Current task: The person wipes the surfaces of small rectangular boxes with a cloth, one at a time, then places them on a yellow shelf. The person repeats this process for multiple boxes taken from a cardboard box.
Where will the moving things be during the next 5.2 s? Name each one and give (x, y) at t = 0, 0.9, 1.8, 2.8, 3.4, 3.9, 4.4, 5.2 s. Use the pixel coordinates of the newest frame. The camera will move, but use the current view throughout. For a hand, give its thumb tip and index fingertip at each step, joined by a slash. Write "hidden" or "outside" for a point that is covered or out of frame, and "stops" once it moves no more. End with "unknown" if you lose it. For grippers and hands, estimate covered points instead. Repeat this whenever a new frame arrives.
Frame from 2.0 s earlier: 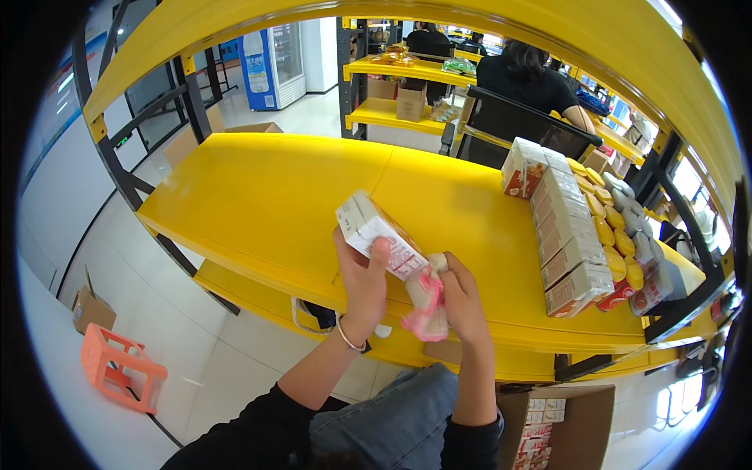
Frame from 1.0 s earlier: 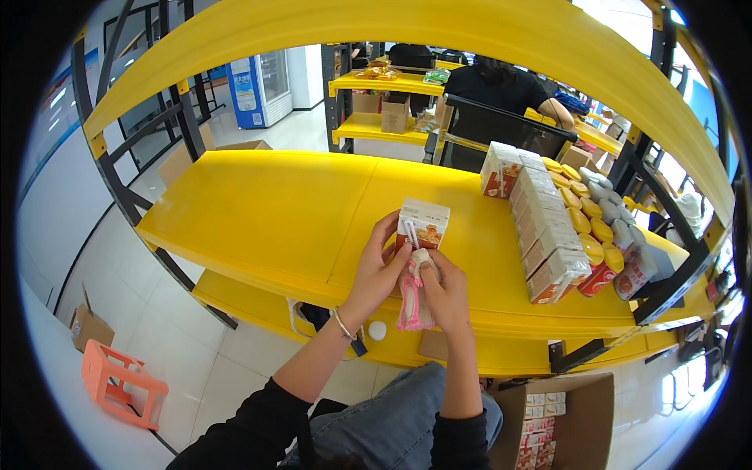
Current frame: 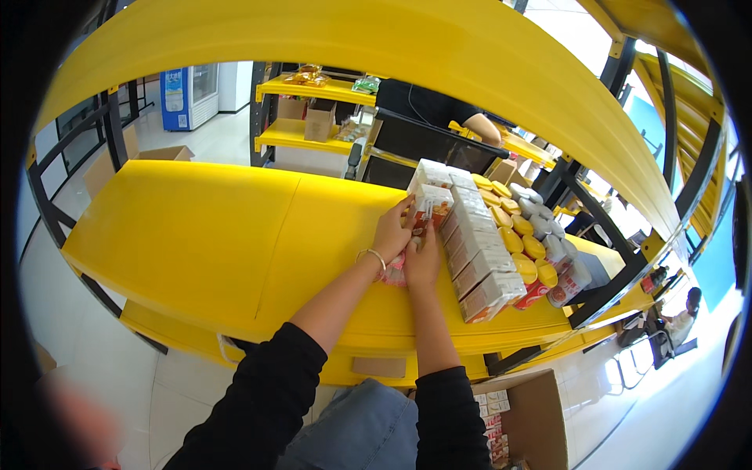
white cloth with pink trim: (396, 270) (395, 262) (389, 306) outside (501, 469) (515, 456) (526, 457) (521, 465)
left hand: (417, 219)/(414, 196) (419, 211)/(417, 189) (414, 256)/(426, 240) (478, 456)/(484, 453) (468, 448)/(475, 446) (493, 464)/(505, 455) outside/(507, 469) outside
right hand: (410, 241)/(430, 220) (419, 232)/(435, 216) (398, 292)/(409, 272) (490, 461)/(492, 459) (476, 456)/(476, 453) (484, 449)/(486, 450) (493, 465)/(494, 458) outside

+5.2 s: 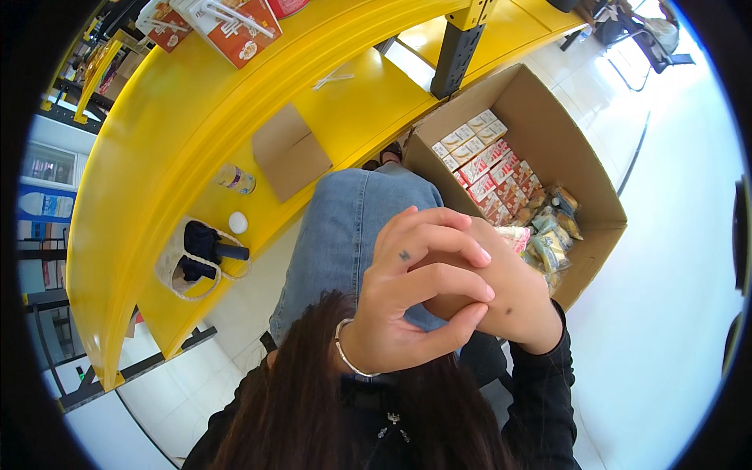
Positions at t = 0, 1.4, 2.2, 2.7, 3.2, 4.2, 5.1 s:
white cloth with pink trim: (512, 239) (520, 238) (534, 234) (534, 236) (509, 207) (417, 195) (448, 237)
left hand: (466, 309)/(481, 292) (470, 327)/(470, 276) (489, 350)/(498, 356) (488, 353)/(496, 357) (496, 340)/(498, 374) (430, 309)/(405, 277) (439, 351)/(461, 240)
right hand: (428, 291)/(424, 281) (422, 287)/(416, 273) (416, 274)/(414, 253) (421, 283)/(414, 257) (414, 269)/(392, 252) (398, 252)/(376, 223) (434, 315)/(415, 303)

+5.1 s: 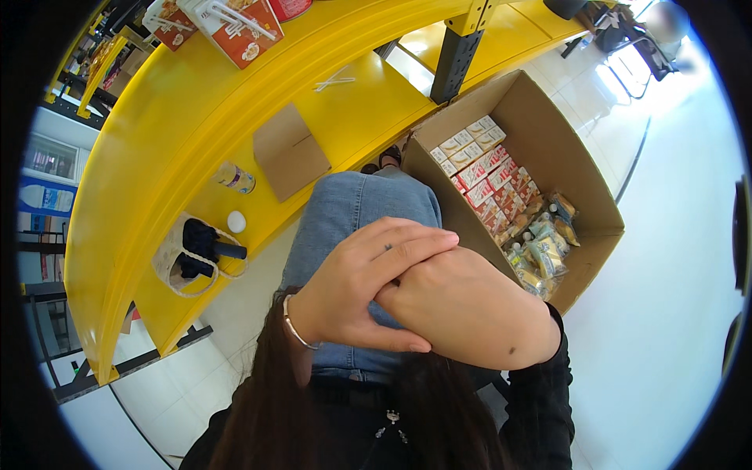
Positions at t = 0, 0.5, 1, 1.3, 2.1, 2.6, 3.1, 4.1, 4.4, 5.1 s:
white cloth with pink trim: (441, 237) (453, 255) hidden hidden (444, 223) hidden hidden (309, 212) (333, 297) (404, 234)
left hand: (429, 350)/(453, 240) (417, 358)/(433, 261) (422, 341)/(425, 228) (421, 342)/(441, 241) (419, 264)/(408, 223) (400, 260)/(416, 245) (397, 279)/(394, 262) (370, 242)/(354, 234) (361, 240)/(348, 248) (440, 289)/(433, 254)
right hand: (426, 315)/(407, 302) (417, 323)/(410, 309) (396, 312)/(392, 300) (387, 310)/(375, 295) (371, 272)/(357, 266) (382, 298)/(377, 283) (369, 302)/(358, 295) (347, 264)/(338, 257) (342, 302)/(338, 283) (381, 295)/(379, 288)

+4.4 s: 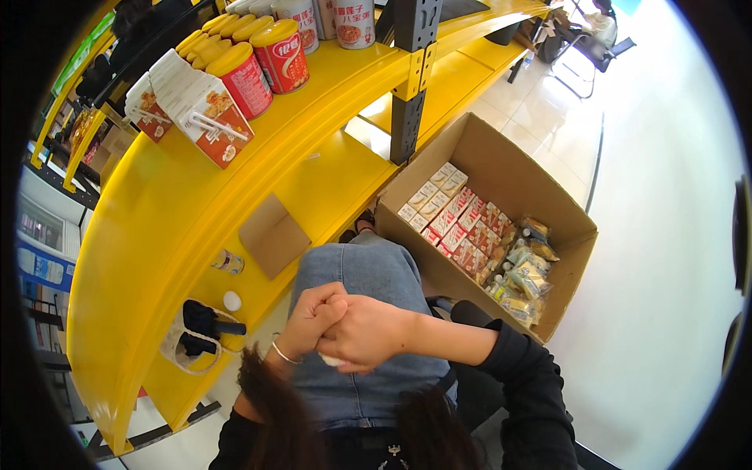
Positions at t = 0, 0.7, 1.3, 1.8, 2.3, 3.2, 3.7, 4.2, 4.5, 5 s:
white and brown milk carton: hidden hidden (446, 275) (446, 275) (446, 275) (446, 281) (448, 281) (460, 249) (457, 225) (426, 196)
white cloth with pink trim: (331, 357) (380, 294) (489, 265) (452, 319) (444, 317) (448, 311) (459, 311) (462, 289) (462, 268) (420, 265)
left hand: (345, 305)/(337, 314) (411, 332)/(403, 306) (432, 247)/(431, 226) (444, 259)/(445, 249) (455, 283)/(450, 283) (433, 285)/(429, 286) (435, 284)/(427, 280) (456, 273)/(449, 244) (452, 255)/(444, 214) (434, 239)/(397, 187)
right hand: (341, 360)/(334, 345) (370, 347)/(367, 341) (499, 238)/(490, 245) (448, 300)/(448, 304) (437, 287)/(439, 292) (442, 287)/(441, 289) (452, 288)/(445, 292) (460, 259)/(449, 260) (455, 237)/(452, 234) (422, 230)/(433, 204)

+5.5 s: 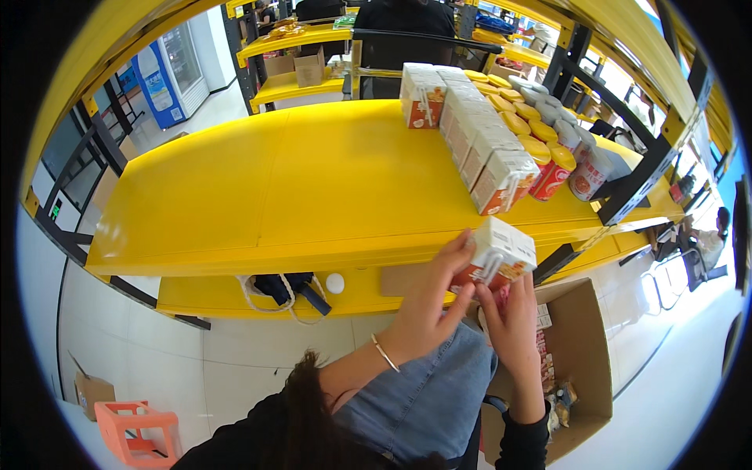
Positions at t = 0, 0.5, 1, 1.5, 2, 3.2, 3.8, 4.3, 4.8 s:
white and brown milk carton: (493, 258) (418, 203) (416, 201) (414, 199) (421, 190) (408, 193) (367, 208) (337, 191) (320, 186)
white cloth with pink trim: (491, 327) (454, 244) (455, 203) (442, 214) (409, 229) (433, 228) (405, 185) (373, 220) (357, 238)
left hand: (471, 287)/(471, 247) (393, 216)/(385, 187) (387, 228)/(383, 189) (396, 216)/(390, 178) (370, 192)/(387, 178) (403, 226)/(380, 173) (382, 238)/(380, 192) (324, 187)/(344, 164) (321, 188)/(323, 171)
right hand: (481, 289)/(499, 265) (440, 230)/(458, 195) (371, 182)/(357, 154) (419, 236)/(416, 222) (407, 260)/(396, 251) (434, 238)/(437, 193) (410, 209)/(408, 159) (389, 209)/(385, 182) (374, 225)/(370, 202)

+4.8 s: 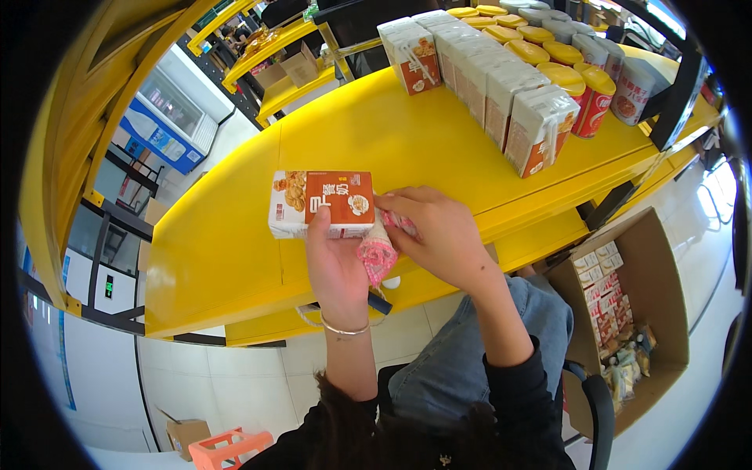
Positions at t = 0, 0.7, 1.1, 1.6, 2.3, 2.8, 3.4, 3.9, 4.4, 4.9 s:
white and brown milk carton: (322, 204) (348, 219) (380, 222) (422, 191) (432, 168) (435, 91) (425, 72) (392, 57) (379, 54) hidden
white cloth with pink trim: (381, 248) (446, 232) (440, 279) (440, 262) (442, 258) (433, 173) (416, 148) (380, 134) (550, 330) (608, 361)
left hand: (319, 209)/(321, 185) (327, 222)/(325, 180) (357, 205)/(356, 181) (427, 209)/(408, 154) (428, 187)/(413, 140) (428, 103)/(402, 93) (420, 82)/(396, 77) (390, 76)/(378, 72) (378, 75)/(386, 76) (583, 283)/(604, 266)
right hand: (395, 227)/(383, 202) (465, 172)/(442, 179) (414, 243)/(411, 210) (432, 231)/(455, 210) (430, 223)/(440, 210) (432, 137)/(441, 129) (426, 112)/(431, 102) (401, 104)/(404, 96) (549, 296)/(547, 284) (619, 348)/(615, 347)

